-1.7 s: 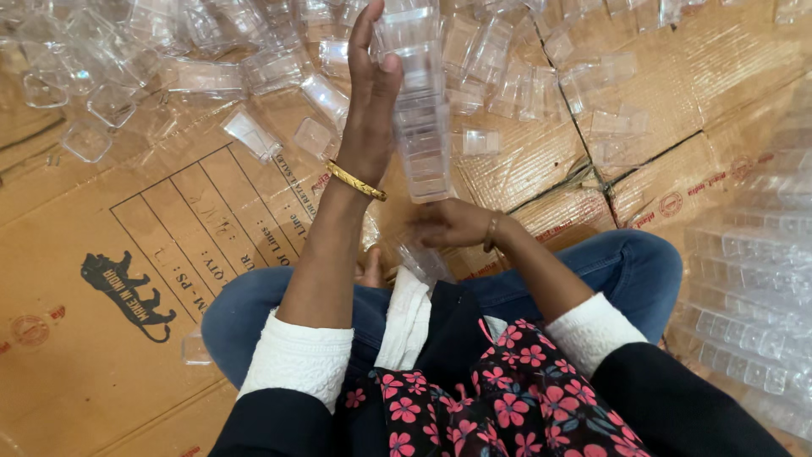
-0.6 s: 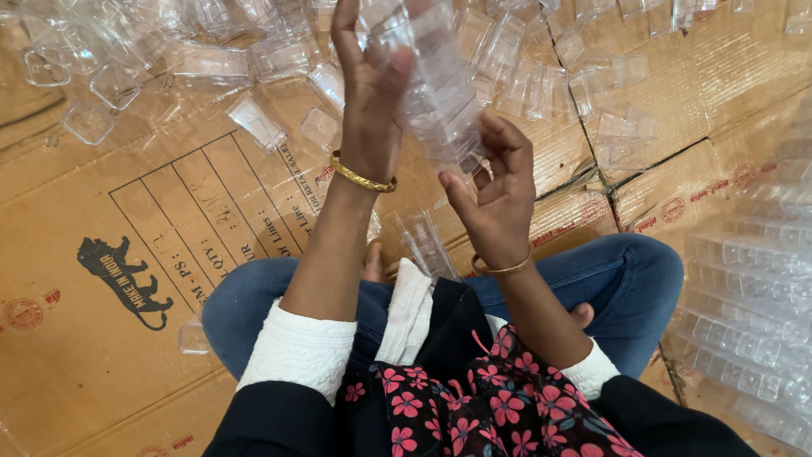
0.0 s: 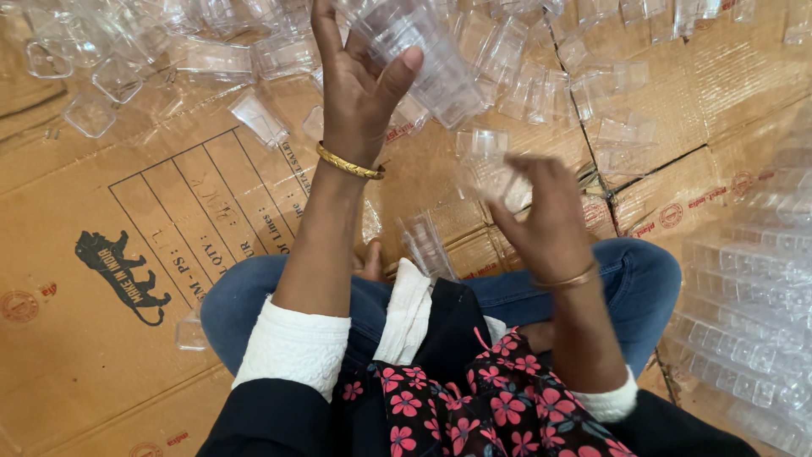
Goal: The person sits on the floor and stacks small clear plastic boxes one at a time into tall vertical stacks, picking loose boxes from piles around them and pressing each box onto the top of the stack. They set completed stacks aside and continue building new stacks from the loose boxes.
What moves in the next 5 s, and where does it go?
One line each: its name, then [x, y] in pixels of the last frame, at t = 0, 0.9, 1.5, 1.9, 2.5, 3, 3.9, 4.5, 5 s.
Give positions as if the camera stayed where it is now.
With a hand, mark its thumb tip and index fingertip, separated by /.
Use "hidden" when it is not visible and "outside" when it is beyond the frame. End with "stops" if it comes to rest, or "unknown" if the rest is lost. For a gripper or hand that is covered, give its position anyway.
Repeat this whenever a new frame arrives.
stack of clear plastic boxes: [419, 57] [463, 82] [450, 84] [456, 86] [451, 91] [458, 91] [454, 90] [430, 86] [433, 86]
left hand: [417, 58]/outside [421, 69]/outside [393, 53]/outside [388, 58]/[386, 25] [366, 39]/[391, 17] [392, 54]/[402, 2] [376, 49]/outside [365, 62]/[373, 6] [376, 63]/[387, 13]
right hand: [489, 203]/[508, 160] [467, 174]/[517, 123] [477, 178]/[525, 115] [464, 181]/[528, 121] [459, 178]/[513, 135] [463, 178]/[516, 138] [456, 185]/[510, 135] [447, 188]/[482, 157] [432, 205]/[453, 182]

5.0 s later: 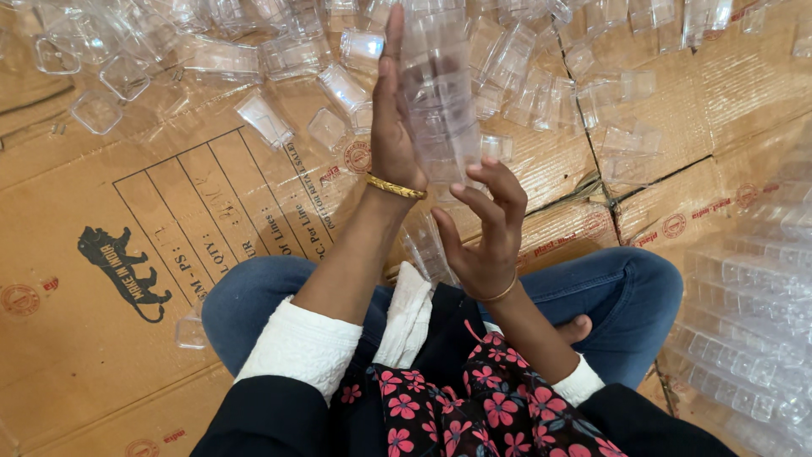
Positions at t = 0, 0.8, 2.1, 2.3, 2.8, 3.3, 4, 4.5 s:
stack of clear plastic boxes: [439, 91] [586, 188] hidden hidden hidden hidden hidden hidden
stack of clear plastic boxes: hidden hidden [440, 145] [450, 155] [462, 133] [409, 109] [417, 111] [406, 100]
small clear plastic box: [632, 140] hidden [603, 166] [561, 172] hidden hidden hidden hidden
left hand: [382, 67]/[395, 17] [474, 146]/[478, 91] [430, 158]/[419, 120] [472, 198]/[459, 168] [451, 103]/[453, 81] [368, 46]/[414, 49] [364, 38]/[435, 42] [357, 35]/[425, 31]
right hand: [435, 209]/[457, 188] [574, 215]/[606, 123] [608, 171]/[622, 141] [578, 187]/[593, 157] [596, 132]/[626, 89] [566, 152]/[575, 129] [410, 204]/[408, 204] [442, 158]/[445, 125]

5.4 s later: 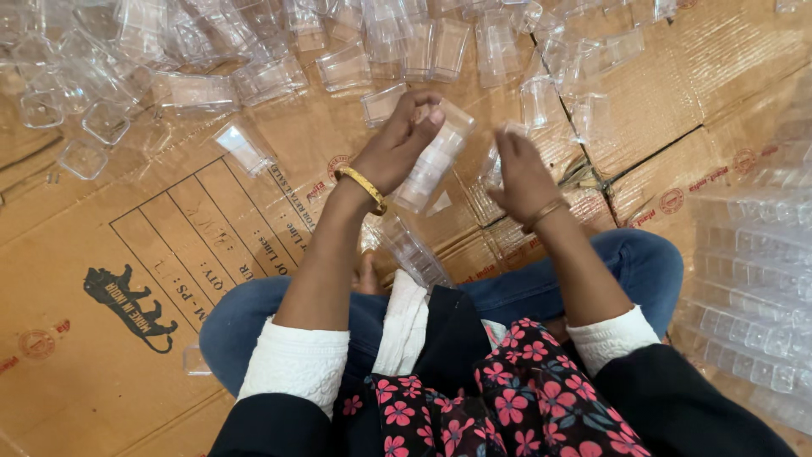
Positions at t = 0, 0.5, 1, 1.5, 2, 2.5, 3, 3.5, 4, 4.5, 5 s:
stack of clear plastic boxes: [434, 157] [453, 187] [439, 117] [437, 111] [432, 107] [433, 103] [428, 103] [428, 99] [436, 98] [449, 130] [419, 122]
left hand: [439, 118]/[437, 106] [465, 167]/[459, 119] [432, 91]/[402, 35] [385, 75]/[386, 27] [374, 64]/[386, 37] [378, 60]/[376, 19] [376, 56]/[373, 24] [378, 56]/[370, 18] [377, 60]/[370, 15] [427, 89]/[414, 50] [428, 115]/[416, 66]
right hand: [492, 175]/[493, 119] [502, 136]/[490, 127] [451, 197]/[440, 154] [432, 201]/[471, 145] [437, 199]/[470, 132] [441, 190]/[466, 141] [438, 196]/[468, 131] [450, 187]/[469, 131] [442, 190]/[484, 136] [435, 198]/[492, 114] [495, 160]/[565, 92]

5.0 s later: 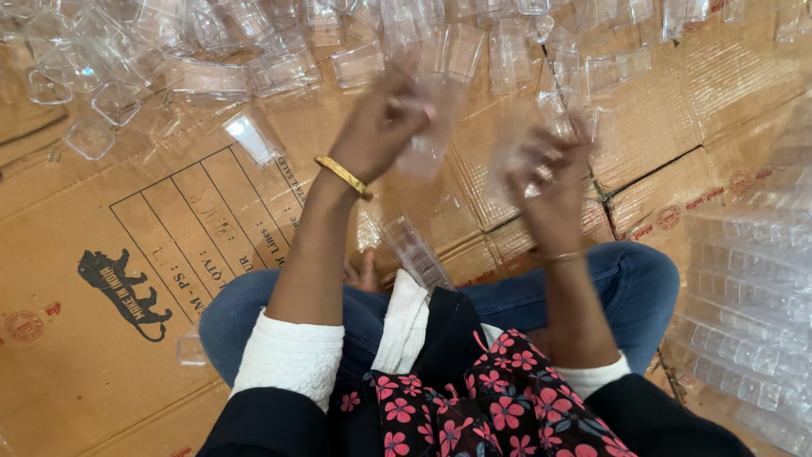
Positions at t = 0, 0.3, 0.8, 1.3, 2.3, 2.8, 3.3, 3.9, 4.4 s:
stack of clear plastic boxes: [429, 124] [479, 160] [340, 48] [332, 67] [318, 81] [302, 75] [341, 102] [380, 150] [408, 156]
small clear plastic box: hidden [399, 105] [399, 105] [399, 105] [368, 78] [353, 65] [460, 98] [480, 133] [459, 94]
left hand: [439, 118]/[429, 69] [477, 185]/[467, 68] [337, 64]/outside [286, 38]/outside [244, 33]/outside [224, 35]/outside [288, 34]/[313, 0] [372, 81]/[395, 82] [417, 116]/[422, 97]
right hand: [502, 166]/[573, 104] [502, 144]/[548, 74] [376, 210]/[379, 154] [391, 234]/[403, 202] [405, 138]/[389, 121] [377, 92]/[366, 46] [465, 139]/[478, 85] [464, 177]/[454, 129] [479, 122]/[453, 85]

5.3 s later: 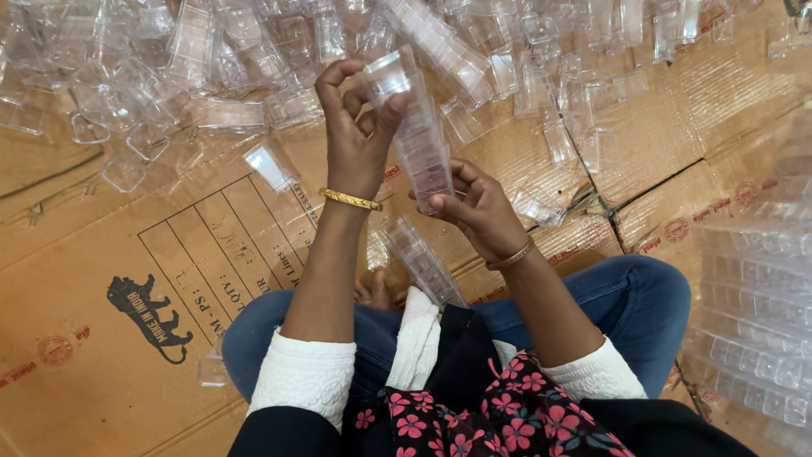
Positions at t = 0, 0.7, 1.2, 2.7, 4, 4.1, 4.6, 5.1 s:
stack of clear plastic boxes: [414, 127] [422, 120] [417, 126] [469, 179] hidden hidden hidden hidden
curved stack of clear plastic boxes: [424, 261] [424, 261] [424, 261] [424, 261] [424, 261] [424, 261] [413, 251] [407, 274]
left hand: [397, 100]/[354, 66] [381, 94]/[359, 51] [370, 88]/[365, 46] [460, 137]/[469, 91] [293, 77]/[278, 81] [286, 81]/[266, 72] [369, 202]/[368, 186] [353, 246]/[333, 250]
right hand: [436, 201]/[432, 168] [432, 211]/[461, 147] [430, 211]/[464, 156] [440, 222]/[524, 122] [608, 193]/[616, 164] [584, 194]/[590, 166] [591, 185]/[605, 160] [570, 192]/[590, 160]

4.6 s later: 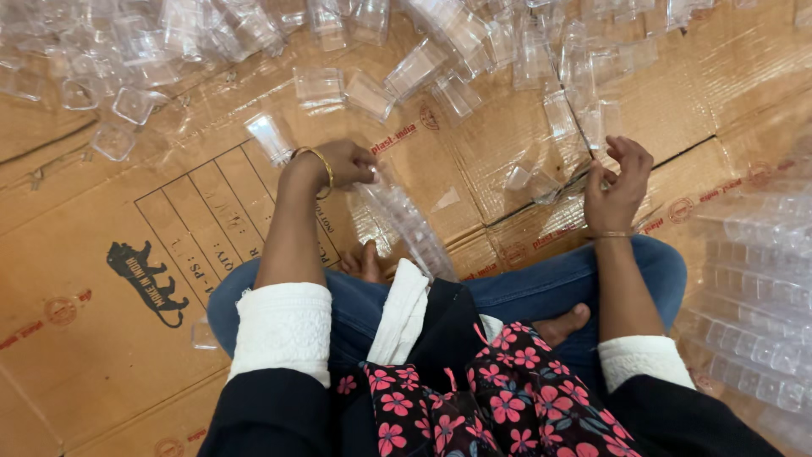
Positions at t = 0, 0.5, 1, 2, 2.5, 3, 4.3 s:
curved stack of clear plastic boxes: [406, 226] [396, 246] [407, 245] stops
short stack of clear plastic boxes: hidden hidden hidden [437, 126] [451, 158] [430, 172] [421, 135]
small clear plastic box: [532, 183] [532, 183] [532, 183] [532, 183] [532, 183] [532, 183] [518, 223]
small clear plastic box: hidden hidden hidden [538, 155] [484, 118] [500, 127] hidden
left hand: [367, 178]/[368, 161] [351, 222]/[331, 225] [302, 133]/[252, 97] [421, 95]/[434, 105] [457, 127]/[460, 90] [444, 126]/[460, 114] [425, 92]/[416, 94]
right hand: [594, 163]/[611, 136] [572, 170]/[594, 136] [577, 172]/[613, 132] [551, 145]/[553, 146] [509, 113]/[488, 132] [542, 114]/[518, 140] [518, 226]/[529, 210]

